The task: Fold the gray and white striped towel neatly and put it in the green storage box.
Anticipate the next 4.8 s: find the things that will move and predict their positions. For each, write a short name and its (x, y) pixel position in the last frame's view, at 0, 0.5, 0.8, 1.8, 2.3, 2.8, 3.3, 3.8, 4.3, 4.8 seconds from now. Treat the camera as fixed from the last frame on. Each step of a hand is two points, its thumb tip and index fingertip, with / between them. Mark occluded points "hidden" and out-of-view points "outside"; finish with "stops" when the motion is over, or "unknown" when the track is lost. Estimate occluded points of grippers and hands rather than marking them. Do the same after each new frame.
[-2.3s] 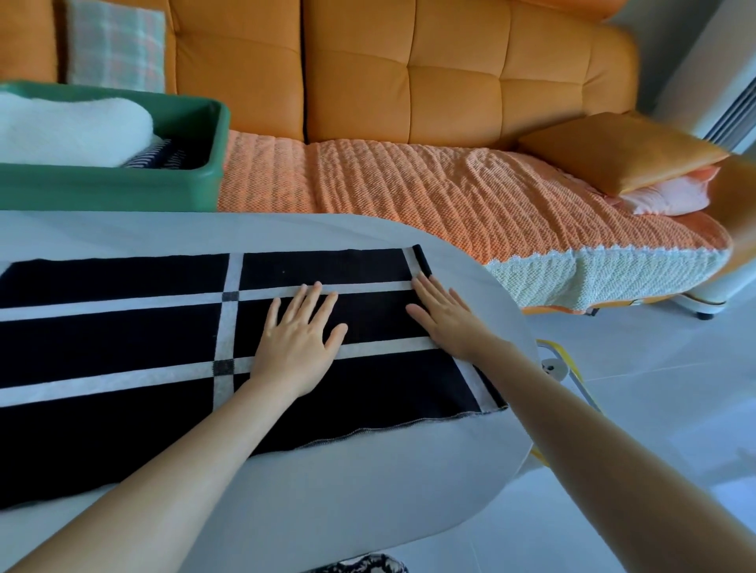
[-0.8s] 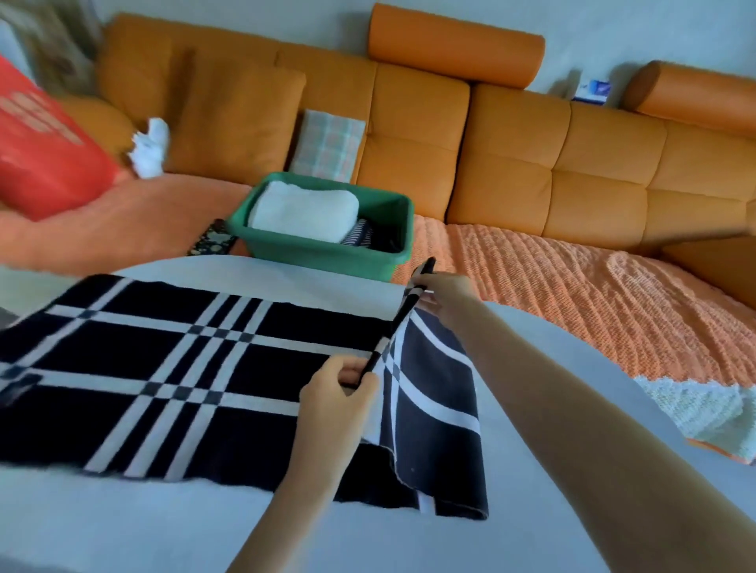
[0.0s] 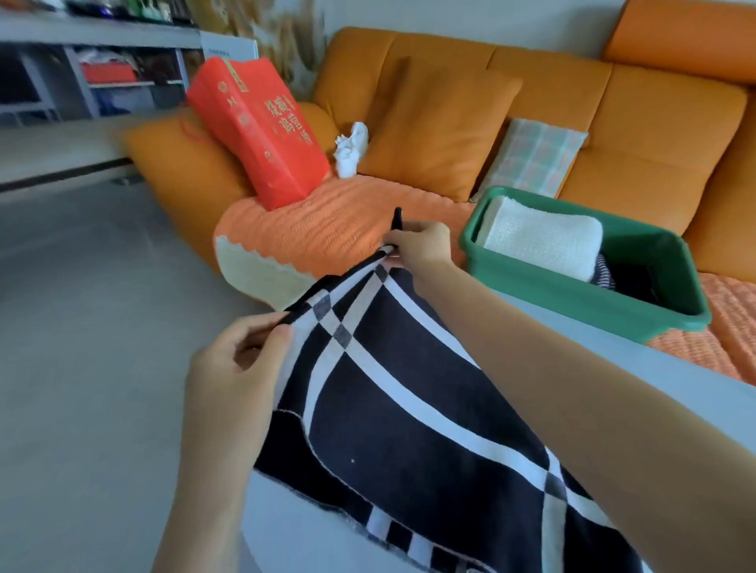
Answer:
black and white striped towel: (419, 431) (401, 414) (394, 415) (412, 419) (433, 423) (484, 445) (502, 447) (485, 445) (488, 453) (481, 452)
left hand: (285, 324)/(297, 316) (224, 359)/(227, 355) (208, 359)/(212, 356) (265, 352)/(254, 327) (454, 428)/(429, 371) (500, 452)/(477, 394) (344, 437)/(318, 424) (300, 407)/(291, 419) (270, 410)/(265, 414) (276, 394)/(273, 361)
right hand: (389, 244)/(390, 234) (334, 291)/(332, 286) (323, 287)/(320, 287) (531, 380)/(576, 373) (590, 379)/(604, 365) (666, 438)/(684, 444) (392, 391)/(367, 364) (331, 379)/(325, 379) (342, 356)/(328, 355) (358, 323)/(352, 299)

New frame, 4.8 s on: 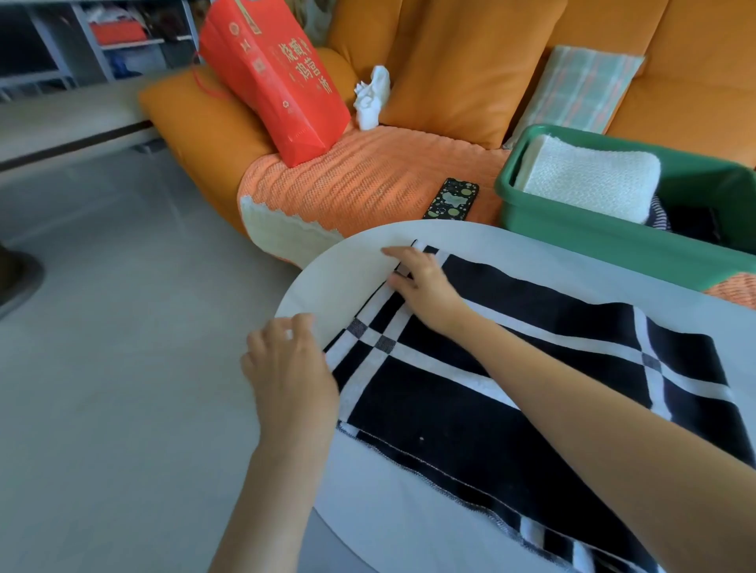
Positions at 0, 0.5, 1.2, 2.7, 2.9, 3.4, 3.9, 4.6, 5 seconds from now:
black and white striped towel: (520, 402) (510, 400) (509, 406) (465, 383) (465, 385) (477, 382) (486, 383) (479, 378) (504, 390)
left hand: (314, 343)/(308, 312) (438, 375)/(420, 312) (447, 363)/(419, 313) (481, 364)/(450, 343) (471, 366)/(445, 344) (473, 368)/(448, 343) (480, 373)/(459, 327) (545, 398)/(515, 361) (543, 398)/(517, 356)
right hand: (392, 275)/(384, 250) (429, 238)/(431, 239) (434, 246)/(447, 232) (598, 342)/(601, 354) (623, 346)/(615, 365) (687, 371)/(680, 397) (692, 432)/(689, 440) (613, 400)/(622, 412) outside

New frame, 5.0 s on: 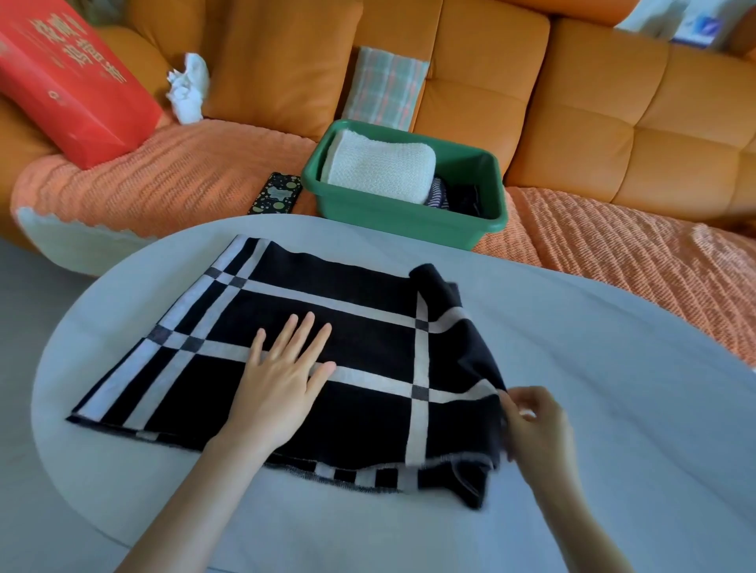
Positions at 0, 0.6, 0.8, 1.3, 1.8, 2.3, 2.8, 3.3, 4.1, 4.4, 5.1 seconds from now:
black and white striped towel: (307, 360) (317, 362) (313, 361) (308, 364) (310, 364) (315, 362) (314, 361) (326, 365) (326, 365) (337, 368) (337, 368)
left hand: (332, 358)/(323, 328) (359, 361)/(347, 329) (377, 369)/(367, 339) (377, 370)/(367, 336) (376, 370)/(368, 337) (374, 371)/(371, 326) (385, 376)/(383, 351) (467, 429)/(468, 407) (434, 402)/(432, 411) (464, 450)/(447, 378) (468, 413)/(456, 365)
right hand: (500, 395)/(503, 405) (483, 298)/(487, 329) (456, 297)/(459, 311) (390, 303)/(389, 303) (420, 301)/(428, 300) (491, 305)/(493, 304) (500, 365)/(491, 338) (489, 441)/(483, 415) (479, 470)/(467, 448) (536, 508)/(505, 463) (499, 428)/(497, 370)

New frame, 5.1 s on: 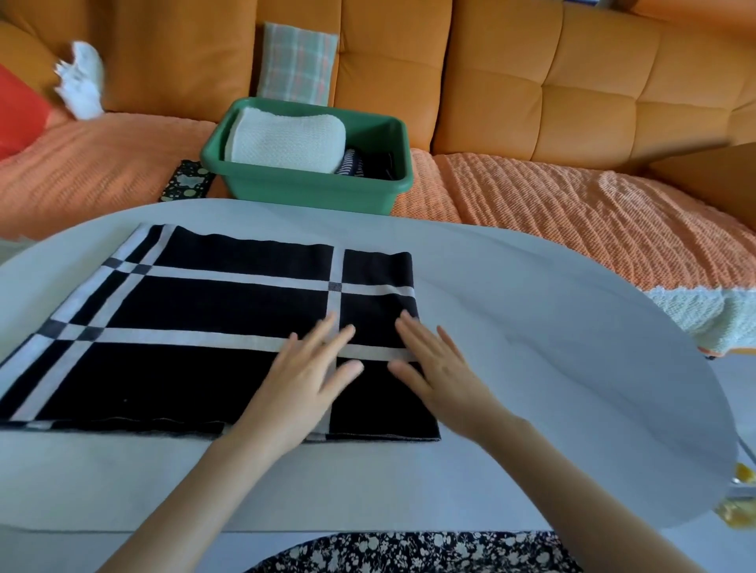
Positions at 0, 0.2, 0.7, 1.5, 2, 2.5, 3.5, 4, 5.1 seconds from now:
black and white striped towel: (230, 331) (230, 331) (233, 330) (179, 333) (156, 328) (119, 332) (151, 345) (158, 359) (210, 298)
left hand: (358, 353)/(354, 314) (344, 357)/(329, 308) (424, 359)/(402, 350) (248, 330)/(249, 328) outside/(4, 357) (81, 327)/(100, 283) (77, 454)/(98, 410) (67, 479)/(97, 457) (172, 299)/(168, 269)
right hand: (392, 363)/(397, 314) (368, 304)/(383, 268) (406, 264)/(412, 274) (321, 212)/(324, 216) (132, 216)/(134, 227) (105, 325)/(114, 277) (274, 432)/(244, 411) (284, 429)/(258, 418) (236, 264)/(248, 251)

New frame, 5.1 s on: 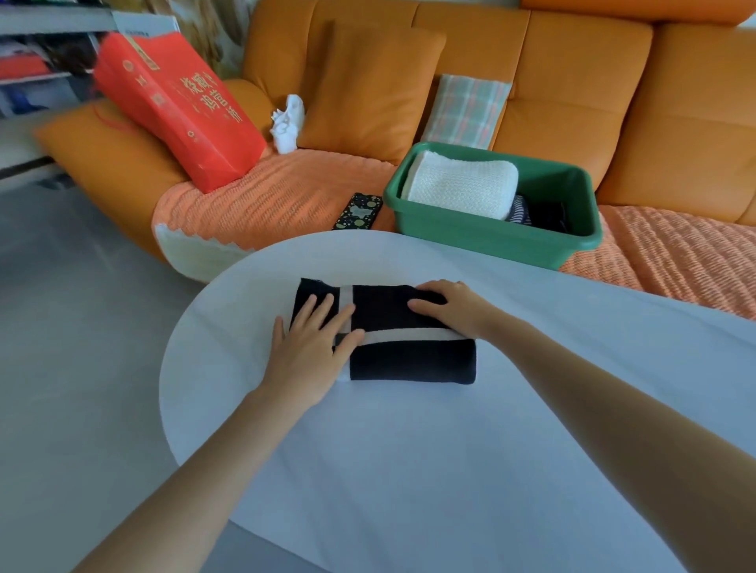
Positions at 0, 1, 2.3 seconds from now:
black and white striped towel: (384, 332) (420, 388) (541, 205)
left hand: (355, 327)/(353, 296) (398, 382)/(369, 314) (534, 210)/(526, 189)
right hand: (410, 302)/(416, 288) (466, 375)/(455, 326) (559, 222)/(554, 216)

